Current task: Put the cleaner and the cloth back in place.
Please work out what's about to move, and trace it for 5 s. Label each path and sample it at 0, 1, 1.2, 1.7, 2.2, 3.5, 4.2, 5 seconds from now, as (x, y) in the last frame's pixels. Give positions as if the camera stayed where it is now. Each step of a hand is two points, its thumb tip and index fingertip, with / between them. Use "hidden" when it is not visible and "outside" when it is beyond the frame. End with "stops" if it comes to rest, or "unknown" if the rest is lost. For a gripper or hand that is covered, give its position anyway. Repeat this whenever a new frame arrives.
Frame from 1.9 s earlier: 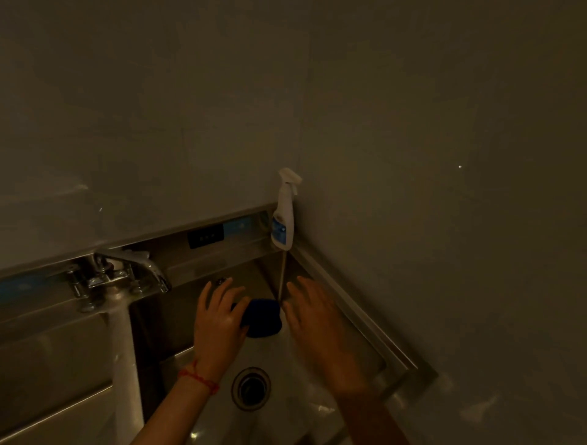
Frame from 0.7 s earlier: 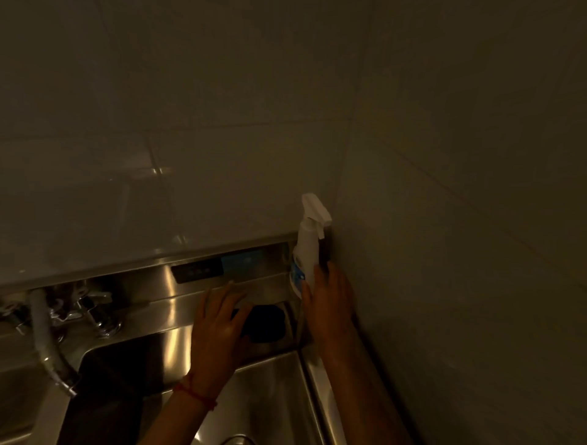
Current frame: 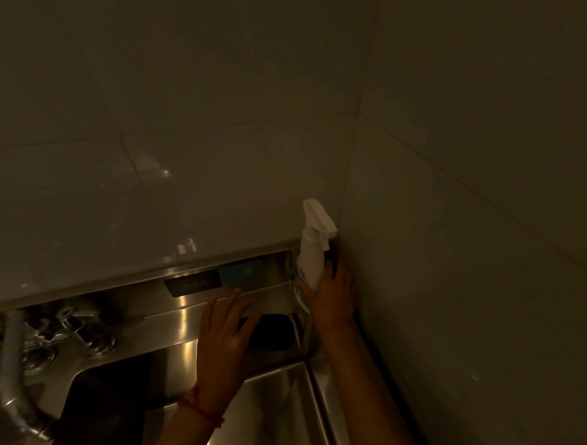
white spray cleaner bottle: (312, 257) (277, 274) (267, 284) (223, 338) outside hidden hidden hidden
folded blue cloth: (271, 332) (258, 360) (247, 378) outside outside hidden hidden hidden
left hand: (263, 339)/(255, 314) (241, 379)/(240, 344) (227, 397)/(227, 360) outside outside unknown
right hand: (297, 276)/(329, 255) (276, 311)/(298, 293) (267, 325)/(290, 306) (218, 395)/(250, 374) outside unknown

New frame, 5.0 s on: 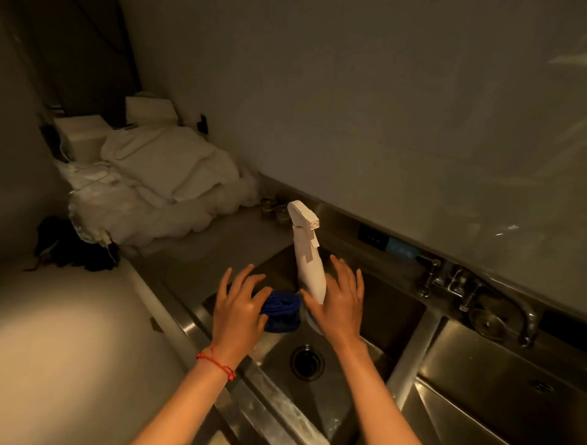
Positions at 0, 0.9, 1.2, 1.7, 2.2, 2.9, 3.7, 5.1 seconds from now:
white spray cleaner bottle: (309, 261) (277, 209) (276, 205) (262, 191) (266, 192) (277, 194) stops
folded blue cloth: (280, 311) (249, 242) (249, 231) (240, 214) (246, 210) (252, 209) (253, 212) (257, 213)
left hand: (259, 319)/(266, 292) (235, 247)/(240, 227) (234, 235)/(239, 217) (230, 218)/(235, 202) (235, 215)/(241, 198) (242, 214)/(248, 199) (244, 217)/(250, 201) (248, 211)/(252, 197)
right hand: (303, 293)/(320, 279) (271, 230)/(287, 224) (269, 224)/(285, 219) (255, 207)/(277, 199) (259, 205)/(278, 201) (272, 205)/(286, 199) (279, 214)/(293, 205) (259, 218)/(269, 208)

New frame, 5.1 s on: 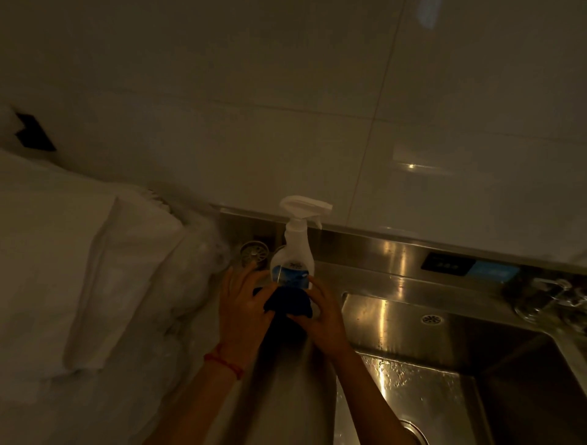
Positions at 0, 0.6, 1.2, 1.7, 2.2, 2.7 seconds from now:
folded blue cloth: (286, 307) (285, 318) (284, 333) (283, 348) (284, 348) (285, 338)
left hand: (269, 313)/(271, 286) (268, 326)/(270, 303) (275, 359)/(274, 337) (277, 399)/(272, 367) (277, 337)/(266, 313) (281, 329)/(271, 306)
right hand: (288, 312)/(297, 284) (298, 317)/(297, 297) (300, 348)/(298, 319) (305, 357)/(297, 333) (296, 330)/(310, 319) (297, 320)/(312, 308)

